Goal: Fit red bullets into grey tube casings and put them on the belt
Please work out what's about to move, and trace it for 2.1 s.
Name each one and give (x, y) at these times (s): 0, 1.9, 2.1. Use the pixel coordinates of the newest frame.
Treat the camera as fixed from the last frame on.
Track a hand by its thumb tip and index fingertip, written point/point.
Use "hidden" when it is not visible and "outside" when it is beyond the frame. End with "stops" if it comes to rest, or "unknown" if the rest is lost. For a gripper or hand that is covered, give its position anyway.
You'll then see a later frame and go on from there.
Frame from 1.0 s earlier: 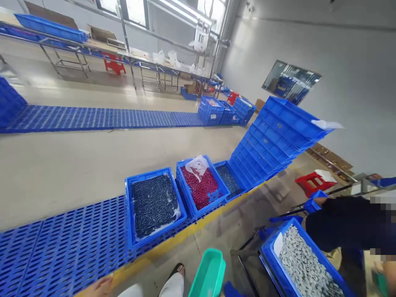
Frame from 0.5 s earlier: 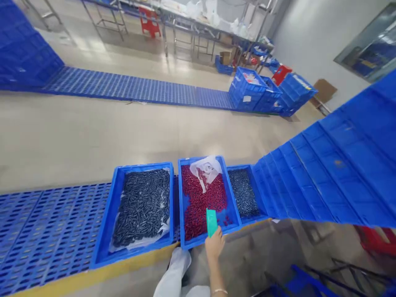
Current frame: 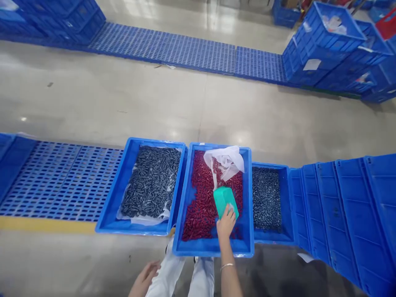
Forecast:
teal plastic basket: (225, 202) (223, 217) (228, 220)
left hand: (160, 261)/(167, 264) (185, 223)/(185, 214) (197, 202)/(196, 196)
right hand: (223, 219)/(228, 205) (226, 221)/(227, 217) (234, 225)/(237, 221)

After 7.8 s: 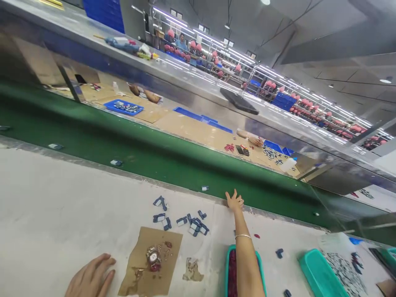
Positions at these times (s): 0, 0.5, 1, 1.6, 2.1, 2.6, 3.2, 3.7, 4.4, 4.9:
teal plastic basket: (241, 272) (241, 272) (241, 272) (241, 296) (218, 270) (221, 263) stops
grey and white tube casing: (205, 188) (194, 195) (180, 204) (172, 209) stops
grey and white tube casing: (116, 163) (116, 163) (116, 163) (141, 177) (135, 214) (132, 229) (125, 229) (117, 233) (116, 235) (111, 238)
red plastic bullet: hidden hidden hidden hidden hidden hidden (175, 251) (148, 246) (146, 244) (127, 242)
right hand: (228, 191)/(233, 188) (204, 185)/(206, 183) (176, 203)/(174, 201) outside (230, 277)/(232, 261) (212, 260)/(208, 259) (180, 250)/(183, 248) (154, 249)/(154, 249) (155, 249)/(152, 252) (137, 247)/(138, 250)

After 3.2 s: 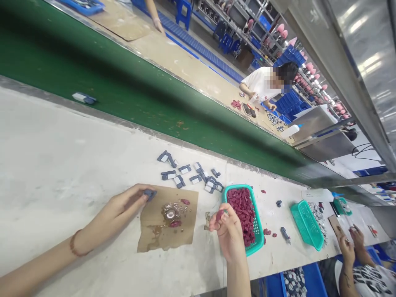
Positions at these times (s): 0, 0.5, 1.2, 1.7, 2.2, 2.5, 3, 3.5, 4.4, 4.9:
grey and white tube casing: (150, 195) (138, 200) (137, 203) (133, 210) (136, 211) (149, 218) (204, 156) (210, 140) stops
grey and white tube casing: (84, 98) (84, 98) (84, 98) (84, 98) (84, 98) (84, 98) (84, 98) (185, 136) (160, 185) (159, 186)
red plastic bullet: (219, 216) (176, 209) (172, 208) (154, 210) (150, 212) (157, 218) (208, 158) (214, 141) stops
red plastic bullet: hidden hidden hidden hidden hidden hidden hidden (241, 211) (168, 203) (181, 202)
left hand: (150, 195)/(154, 194) (154, 201)/(154, 197) (155, 209)/(161, 203) (147, 208)/(151, 226) (149, 213)/(148, 227) (153, 217)/(146, 232) (206, 160)/(202, 156) (190, 140)/(188, 137) (165, 192)/(167, 191) (164, 194)/(165, 189)
right hand: (221, 213)/(218, 210) (180, 210)/(179, 210) (180, 210)/(177, 214) (166, 213)/(168, 215) (160, 218)/(158, 216) (160, 222)/(154, 224) (241, 210)/(237, 207) (241, 212)/(239, 211) (173, 207)/(166, 216) (185, 196)/(186, 206)

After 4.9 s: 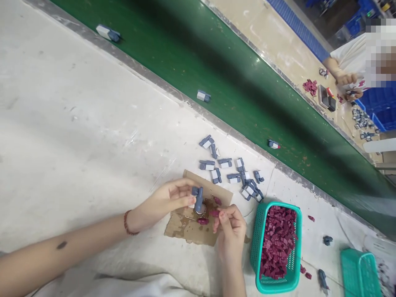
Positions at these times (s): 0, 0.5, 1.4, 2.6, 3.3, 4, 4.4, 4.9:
grey and white tube casing: (197, 199) (199, 207) (203, 213) (267, 141) stops
grey and white tube casing: (204, 97) (204, 97) (204, 97) (265, 151) (202, 201) (188, 202) (192, 220) (186, 221)
red plastic bullet: (215, 214) (215, 215) (215, 221) hidden (334, 190) stops
red plastic bullet: hidden hidden hidden (295, 254) (207, 220) (207, 220) (205, 223) (194, 222)
left hand: (200, 200)/(201, 191) (201, 209)/(207, 204) (211, 220)/(213, 213) (255, 143)/(252, 149) (202, 199)/(197, 189) (195, 199)/(198, 188) (199, 205)/(196, 217) (200, 200)/(181, 221)
right hand: (222, 210)/(219, 220) (221, 214)/(218, 217) (218, 221)/(213, 216) (279, 244)/(275, 239) (208, 220)/(199, 212) (210, 217)/(205, 216) (210, 220)/(207, 218) (200, 219)/(189, 216)

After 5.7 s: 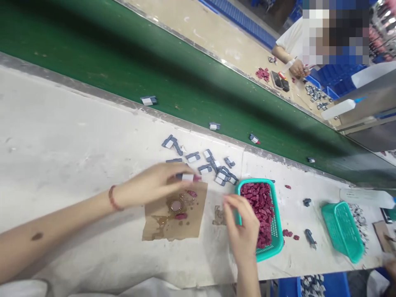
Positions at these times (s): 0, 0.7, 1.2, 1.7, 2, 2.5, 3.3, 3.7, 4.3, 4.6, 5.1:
grey and white tube casing: (186, 177) (271, 147) stops
grey and white tube casing: (215, 126) (228, 133) (202, 155) (160, 181) (160, 189) (157, 200) (201, 142) (220, 120) stops
grey and white tube casing: (148, 101) (148, 101) (148, 101) (148, 101) (148, 101) (148, 101) (148, 101) (232, 134) (200, 148) (171, 173) (168, 178)
red plastic bullet: (197, 177) (214, 146) (224, 128) (224, 128) (224, 128) (224, 128) (224, 128) (224, 128) (224, 128) hidden hidden
red plastic bullet: hidden hidden (206, 212) (165, 203) (169, 202) (156, 199) (212, 145) (216, 138) (222, 126) stops
red plastic bullet: hidden hidden hidden hidden hidden hidden hidden hidden (198, 211) (172, 203) (176, 203)
left hand: (193, 178)/(195, 178) (230, 137)/(234, 133) (207, 154)/(206, 159) (164, 186)/(169, 173) (165, 194)/(173, 186) (167, 206)/(176, 201) (206, 149)/(207, 142) (232, 134)/(234, 129) (206, 142)/(202, 147) (163, 169)/(168, 162) (161, 181)/(168, 171)
right hand: (227, 204)/(221, 198) (251, 200)/(249, 200) (207, 208)/(205, 210) (177, 204)/(170, 210) (181, 199)/(177, 205) (175, 197)/(172, 201) (247, 206)/(244, 200) (251, 205)/(246, 203) (201, 214)/(193, 208) (178, 206)/(171, 212) (180, 200)/(179, 205)

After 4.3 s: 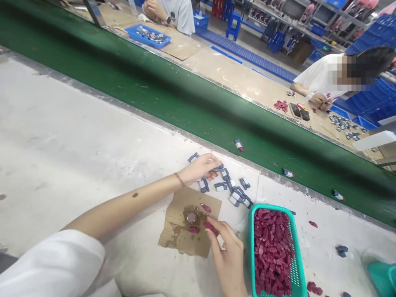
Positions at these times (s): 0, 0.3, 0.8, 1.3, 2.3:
grey and white tube casing: (217, 167) (176, 181) (158, 177) (166, 192) (165, 193)
red plastic bullet: (210, 226) (187, 215) (191, 214) (203, 211) (188, 218)
left hand: (224, 162)/(220, 166) (187, 180)/(191, 176) (184, 190)/(189, 184) (187, 207)/(193, 205) (183, 204)/(188, 209)
right hand: (211, 230)/(205, 223) (192, 218)/(185, 223) (195, 212)/(193, 217) (205, 208)/(205, 214) (192, 219)/(189, 220)

